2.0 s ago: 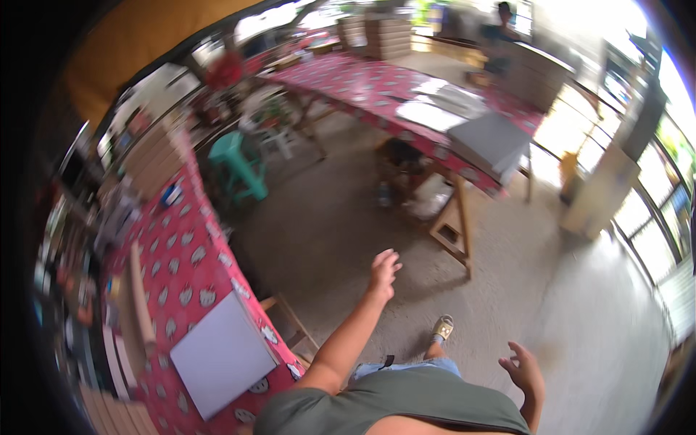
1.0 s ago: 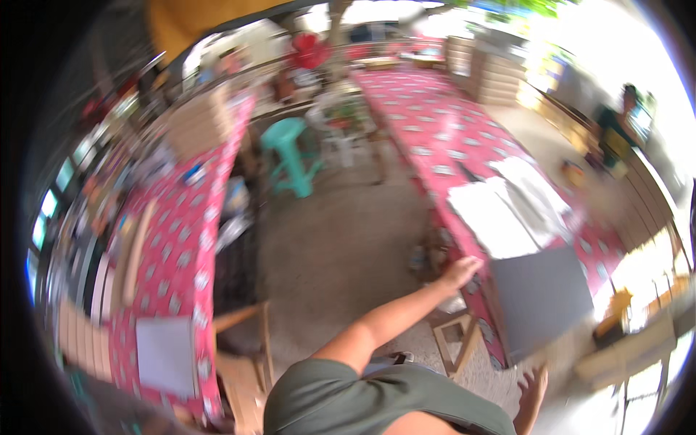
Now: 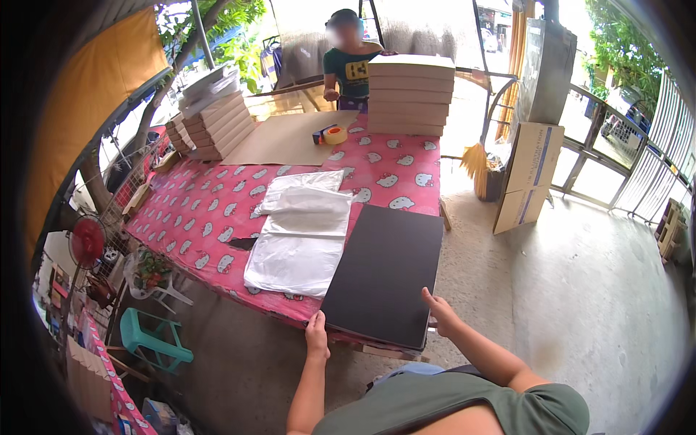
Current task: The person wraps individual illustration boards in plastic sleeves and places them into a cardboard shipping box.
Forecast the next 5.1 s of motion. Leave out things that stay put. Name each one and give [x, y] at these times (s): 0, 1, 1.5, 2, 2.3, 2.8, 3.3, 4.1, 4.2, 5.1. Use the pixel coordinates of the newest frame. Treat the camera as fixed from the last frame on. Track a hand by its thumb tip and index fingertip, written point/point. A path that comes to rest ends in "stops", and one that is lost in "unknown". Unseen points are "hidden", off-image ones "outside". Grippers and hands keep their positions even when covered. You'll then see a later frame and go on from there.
stack of black illustration boards: [385, 276] [405, 298] [400, 293] [393, 295] [390, 291] [394, 287] [401, 297] [369, 301] [357, 302] [194, 250]
left hand: [320, 312]/[324, 308] [367, 349]/[368, 346] [379, 316]/[371, 318] [368, 322]/[371, 317] [112, 356]/[84, 356] [159, 329]/[167, 337] [374, 328]/[365, 334] [334, 352]/[335, 341] [325, 354]/[327, 343] [197, 318]/[192, 303]
right hand: [425, 289]/[425, 299] [445, 308]/[440, 311] [445, 269]/[439, 278] [430, 273]/[425, 278] [424, 274]/[422, 278] [435, 269]/[436, 275] [434, 267]/[424, 274] [415, 291]/[417, 289] [403, 294]/[408, 289] [206, 269]/[219, 241]

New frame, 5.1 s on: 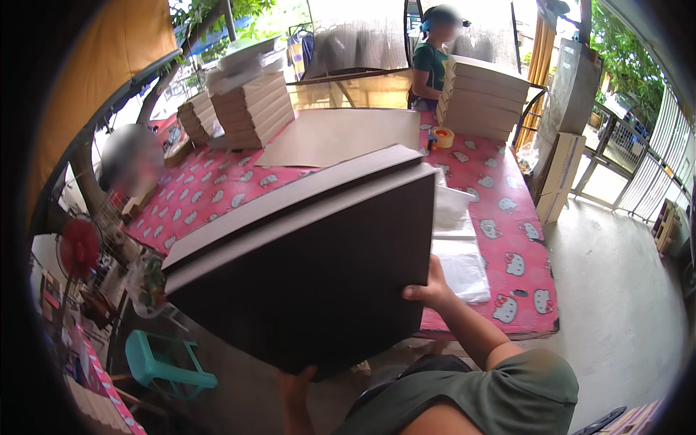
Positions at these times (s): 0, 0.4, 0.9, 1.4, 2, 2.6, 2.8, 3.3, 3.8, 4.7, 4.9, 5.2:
stack of black illustration boards: [321, 266] [305, 224] [271, 216] [244, 205] [254, 209] [267, 214] [274, 212] [286, 229] [252, 230] [258, 213] [258, 212] [247, 218]
left hand: [314, 364]/[290, 342] [275, 292]/[266, 271] [224, 226]/[224, 201] [186, 189]/[196, 164] [208, 208]/[203, 175] [218, 204]/[218, 188] [224, 204]/[220, 187] [251, 228]/[239, 207] [220, 231]/[206, 220] [237, 249]/[247, 241] [237, 249]/[254, 240] [231, 255]/[245, 242]
right hand: [403, 294]/[391, 250] [345, 254]/[353, 231] [322, 229]/[337, 200] [300, 201]/[320, 130] [327, 198]/[342, 171] [337, 212]/[364, 187] [339, 221]/[362, 197] [344, 233]/[352, 224] [308, 232]/[317, 224] [283, 223]/[304, 192] [282, 225]/[298, 195] [265, 229]/[285, 197]

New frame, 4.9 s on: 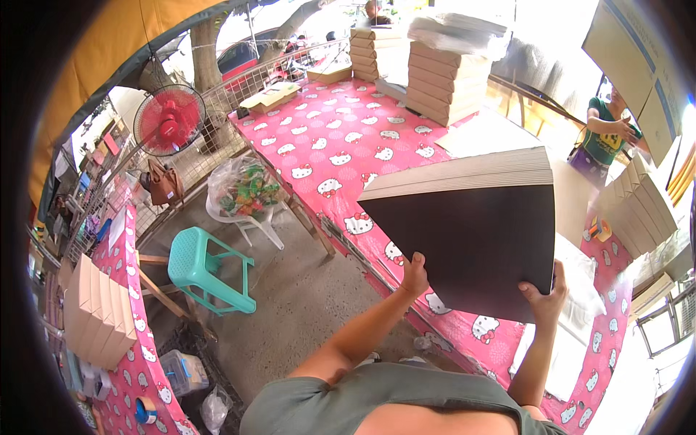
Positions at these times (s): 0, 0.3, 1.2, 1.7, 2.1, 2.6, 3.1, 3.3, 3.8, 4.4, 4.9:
stack of black illustration boards: [473, 234] [462, 236] [516, 258] [506, 250] [492, 239] [487, 237] [493, 235] [495, 239] [496, 247] [506, 270] [516, 288]
left hand: [410, 247]/[428, 243] [404, 253]/[420, 242] [513, 283]/[485, 228] [505, 273]/[473, 223] [486, 259]/[446, 218] [487, 256]/[446, 215] [489, 256]/[451, 213] [494, 258]/[456, 215] [498, 271]/[465, 220] [479, 311]/[459, 255] [503, 316]/[503, 259]
right hand: [515, 283]/[545, 262] [506, 285]/[538, 261] [523, 297]/[513, 271] [523, 296]/[508, 270] [515, 280]/[500, 261] [508, 273]/[504, 260] [511, 280]/[504, 262] [511, 279]/[505, 264] [509, 284]/[504, 267] [501, 303]/[495, 281] [498, 303]/[500, 288]

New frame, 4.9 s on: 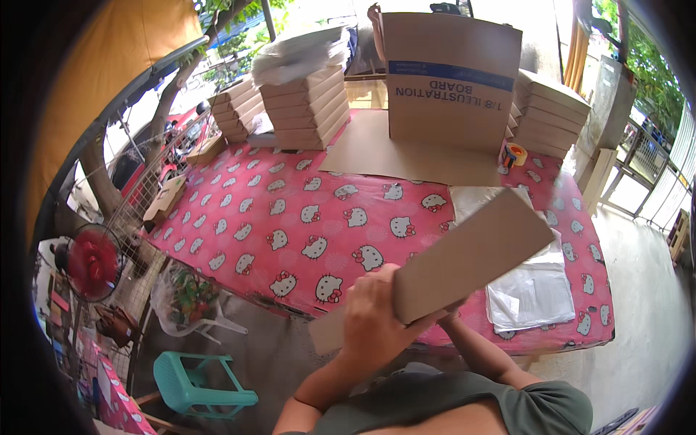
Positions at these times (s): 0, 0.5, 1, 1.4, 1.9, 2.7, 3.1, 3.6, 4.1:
stack of black illustration boards: [446, 270] [440, 300] [363, 232] [319, 265] [353, 264] [415, 267] [408, 269] [428, 269] [406, 278]
left hand: [434, 312]/[397, 265] [454, 321]/[421, 273] [320, 278]/[318, 270] [303, 304]/[306, 280] [343, 303]/[331, 294] [362, 234]/[358, 251] [369, 231]/[364, 242] [424, 180]/[425, 185] [655, 246]/[655, 317]
right hand: [444, 286]/[440, 271] [460, 283]/[450, 269] [447, 231]/[453, 203] [387, 261]/[405, 210] [429, 280]/[446, 228] [450, 257]/[456, 276] [452, 254]/[452, 268] [451, 255]/[449, 272] [462, 266]/[452, 287]

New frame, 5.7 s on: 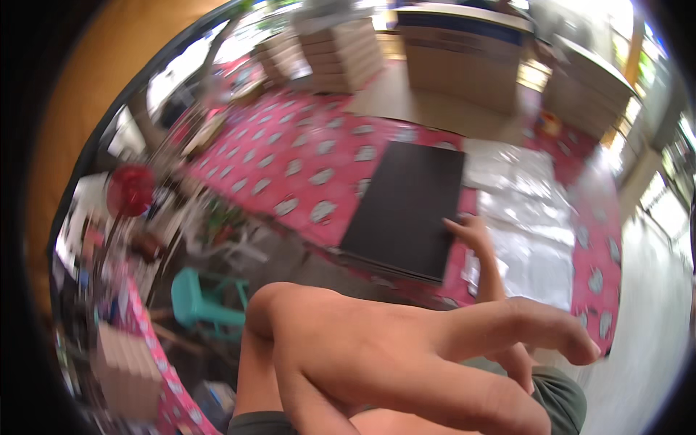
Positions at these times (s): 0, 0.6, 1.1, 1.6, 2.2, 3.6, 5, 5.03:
left hand: outside [132, 390]/[143, 349] [179, 385]/[164, 368] [87, 386]/[81, 373] [124, 366]/[124, 348] [354, 251]/[355, 237] [344, 243]/[334, 228] [343, 239]/[332, 223]
right hand: [458, 204]/[463, 216] [360, 268]/[344, 247] [344, 265]/[342, 243] [351, 257]/[349, 245] [363, 248]/[360, 241] [427, 266]/[433, 248] [556, 260]/[554, 263] [561, 258]/[558, 260]

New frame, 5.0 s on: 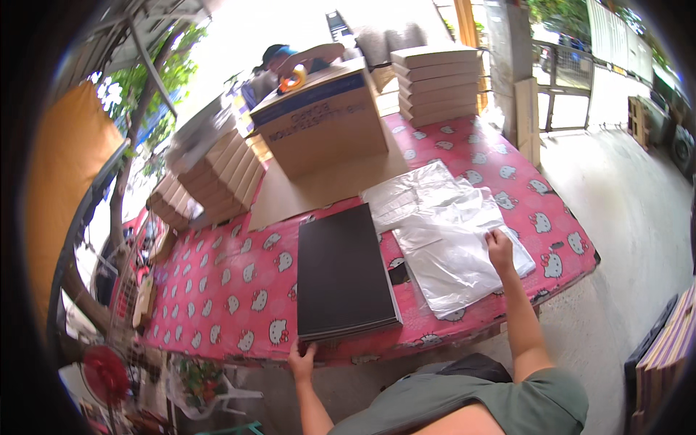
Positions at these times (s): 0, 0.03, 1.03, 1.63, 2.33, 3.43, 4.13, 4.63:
clear plastic sleeve: [459, 250] [463, 252] outside [487, 398] [570, 286] [586, 273] [537, 428] outside
clear plastic sleeve: hidden hidden [480, 404] [534, 313] [534, 313] [536, 321] [537, 349] [574, 137]
left hand: [309, 345]/[294, 338] [306, 342]/[289, 335] [313, 417]/[329, 419] [410, 370]/[416, 379] [555, 245]/[555, 247] [569, 252]/[566, 246] outside outside
right hand: [484, 235]/[484, 238] [486, 230]/[486, 233] [380, 419]/[389, 414] [499, 367]/[506, 354] [585, 369]/[588, 369] [538, 306]/[535, 316] [534, 382]/[530, 382] [581, 187]/[573, 179]

